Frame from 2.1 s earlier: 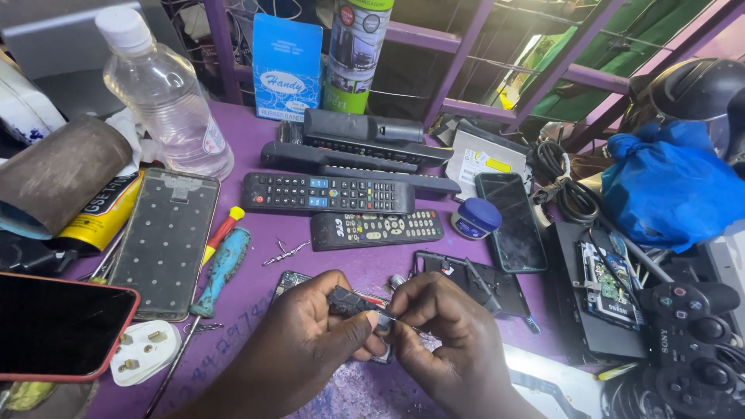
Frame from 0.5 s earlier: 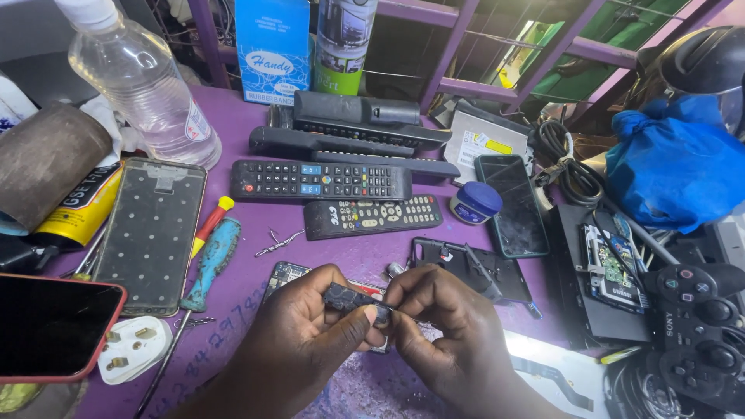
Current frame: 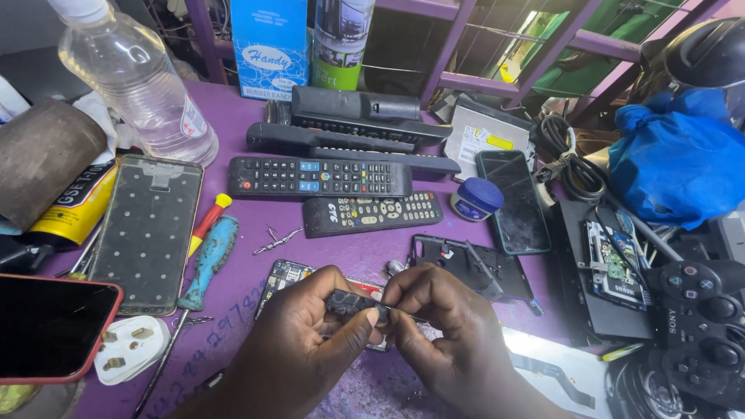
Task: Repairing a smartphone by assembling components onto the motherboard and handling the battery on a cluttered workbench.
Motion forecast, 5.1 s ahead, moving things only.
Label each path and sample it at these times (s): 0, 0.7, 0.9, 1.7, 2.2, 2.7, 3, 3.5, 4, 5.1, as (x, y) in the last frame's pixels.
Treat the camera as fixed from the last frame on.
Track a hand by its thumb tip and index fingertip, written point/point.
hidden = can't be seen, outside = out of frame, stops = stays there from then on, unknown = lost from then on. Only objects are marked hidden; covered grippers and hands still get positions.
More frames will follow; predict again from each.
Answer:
black plastic phone speaker housing: (354, 305) (357, 304) (361, 314) (354, 294) (346, 278) (350, 275) (349, 280) (357, 287) (357, 293) (362, 298)
thin metal needle: (403, 313) (394, 309) (393, 308) (388, 305) (390, 290) (390, 301) (386, 307) (400, 303) (393, 306) (389, 299)
small silver phone speaker: (382, 315) hidden hidden (376, 311) (371, 295) (373, 291) (374, 294) (380, 290) (379, 293) hidden
left hand: (373, 315)/(367, 323) (370, 317)/(363, 327) (369, 326)/(360, 327) (364, 310)/(360, 313) (360, 291)/(371, 278) (357, 282)/(373, 267) (360, 289)/(367, 262) (377, 306)/(378, 280) (373, 313)/(373, 282) (372, 315)/(366, 290)
right hand: (389, 315)/(404, 325) (398, 314)/(402, 324) (398, 318)/(399, 329) (394, 307)/(401, 317) (400, 296)/(395, 296) (398, 308)/(402, 311) (393, 312)/(397, 315) (397, 306)/(402, 314) stops

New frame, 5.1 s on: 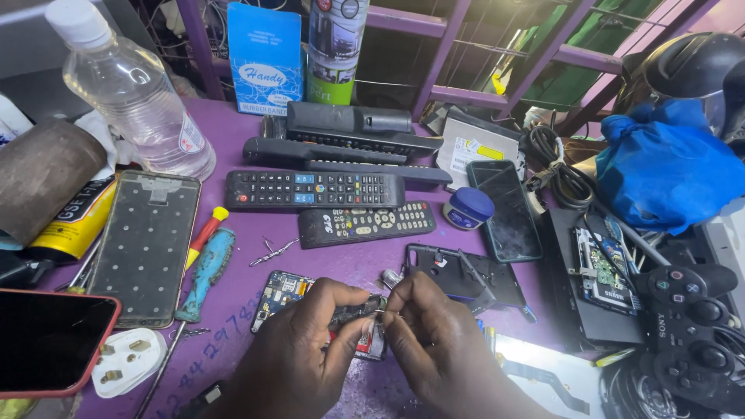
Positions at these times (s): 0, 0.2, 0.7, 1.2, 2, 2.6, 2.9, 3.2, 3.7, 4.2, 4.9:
black plastic phone speaker housing: (356, 311) (358, 312) (356, 314) (354, 316) (350, 311) (340, 306) (339, 306) (340, 303) (344, 303) (349, 309) (362, 302)
left hand: (366, 328)/(360, 302) (364, 328)/(361, 305) (364, 337)/(366, 321) (366, 325)/(355, 305) (368, 319)/(353, 303) (360, 314)/(346, 296) (361, 312)/(346, 299) (363, 314)/(347, 296) (362, 313)/(348, 292) (367, 317)/(357, 300) (364, 327)/(363, 311)
right hand: (387, 316)/(394, 328) (396, 317)/(399, 328) (392, 320)/(400, 333) (387, 305)/(398, 325) (388, 318)/(398, 324) (383, 317)/(394, 323) (385, 316)/(393, 319) (401, 311)/(406, 313) (393, 312)/(398, 319) (395, 314)/(394, 323) (391, 324)/(394, 343)

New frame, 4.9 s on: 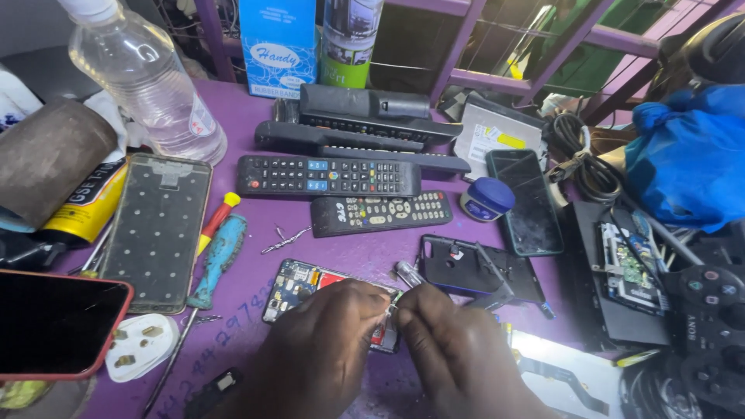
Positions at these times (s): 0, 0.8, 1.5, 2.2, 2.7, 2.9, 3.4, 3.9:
black plastic phone speaker housing: (372, 295) (387, 287) (389, 294) (385, 297) (375, 314) (384, 299) (375, 316) (390, 298)
thin metal needle: (400, 292) (404, 280) (400, 290) (410, 294) (408, 298) (402, 296) (415, 300) hidden
left hand: (374, 320)/(374, 304) (381, 305)/(384, 267) (387, 309)/(393, 290) (375, 307)/(387, 303) (377, 303)/(393, 308) (380, 314)/(387, 296) (372, 302)/(391, 302) (382, 314)/(395, 305)
right hand: (402, 319)/(405, 337) (408, 287)/(402, 309) (407, 297)/(404, 319) (415, 296)/(405, 327) (414, 300)/(411, 331) (412, 302)/(410, 318) (422, 297)/(412, 334) (421, 306)/(415, 317)

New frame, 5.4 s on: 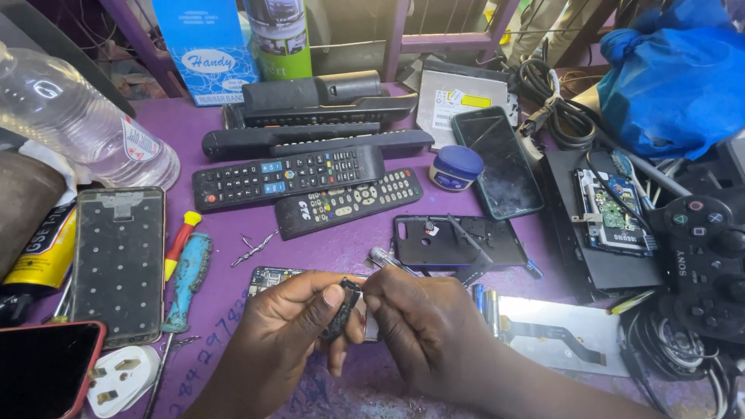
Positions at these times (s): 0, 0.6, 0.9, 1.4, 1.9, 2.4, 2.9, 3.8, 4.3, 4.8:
black plastic phone speaker housing: (341, 310) (338, 306) (334, 309) (338, 315) (337, 312) (345, 322) (338, 323) (335, 332) (333, 338) (342, 326)
thin metal needle: (360, 291) (347, 310) (342, 315) (346, 314) (349, 311) hidden hidden hidden hidden hidden
left hand: (335, 293)/(368, 296) (338, 308)/(351, 332) (330, 323)/(349, 338) (334, 314)/(356, 335) (343, 322)/(359, 333) (341, 317)/(343, 352) (334, 331)/(335, 361) (334, 350)/(340, 366) (325, 354)/(348, 354) (324, 354)/(373, 325)
right hand: (375, 304)/(370, 322) (363, 325)/(366, 335) (357, 331)/(343, 350) (362, 322)/(363, 338) (368, 326)/(365, 334) (361, 335)/(352, 346) (361, 344)/(343, 348) (361, 364)/(334, 387) (375, 345)/(365, 353) (388, 298)/(353, 285)

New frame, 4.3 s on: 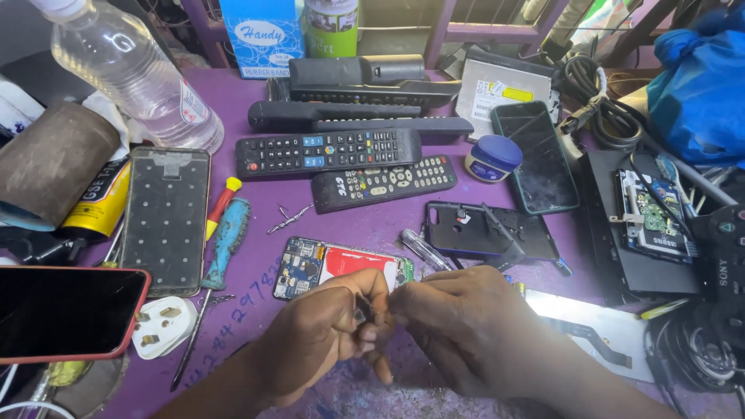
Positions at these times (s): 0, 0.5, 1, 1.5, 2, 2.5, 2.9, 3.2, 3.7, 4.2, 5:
black plastic phone speaker housing: (363, 310) (372, 300) (372, 292) (375, 283) (387, 299) (388, 295) (364, 287) (358, 294) hidden hidden hidden
small silver phone speaker: hidden hidden hidden hidden hidden hidden (388, 318) (394, 297) (406, 272) (400, 275) (397, 285)
left hand: (354, 324)/(376, 327) (353, 324)/(401, 303) (367, 314)/(414, 284) (369, 299)/(409, 293) (380, 285)/(423, 304) (380, 281)/(412, 304) (363, 260)/(421, 298) (360, 258)/(418, 278) (296, 268)/(296, 282) (387, 299)/(392, 261) (388, 294)/(402, 272)
right hand: (409, 318)/(398, 324) (424, 275)/(390, 259) (382, 301)/(385, 278) (382, 306)/(392, 314) (388, 311)/(413, 327) (399, 303)/(420, 328) (397, 326)/(424, 330) (404, 298)/(425, 301) (414, 270)/(427, 277) (405, 267)/(422, 281) (405, 283)/(402, 299)

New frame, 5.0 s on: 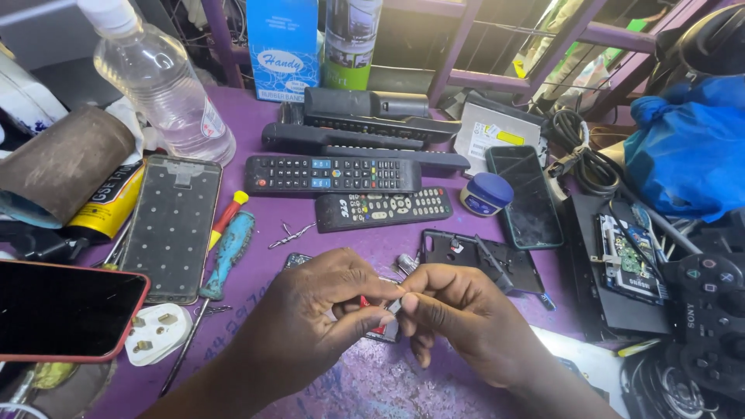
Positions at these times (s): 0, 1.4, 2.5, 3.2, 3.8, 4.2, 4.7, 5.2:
small silver phone speaker: (396, 304) (393, 297) (388, 308) (379, 297) (373, 296) (374, 296) (354, 291) hidden
left hand: (387, 313)/(402, 292) (383, 296)/(381, 309) (390, 317)/(406, 297) (375, 306)/(388, 288) (376, 308)/(392, 278) (368, 308)/(383, 298) (347, 300)/(363, 288) outside
right hand: (404, 302)/(399, 319) (399, 296)/(407, 319) (391, 315)/(401, 332) (416, 305)/(387, 310) (434, 306)/(428, 285) (441, 328)/(419, 324) (466, 343)/(437, 330) (614, 268)/(598, 249)

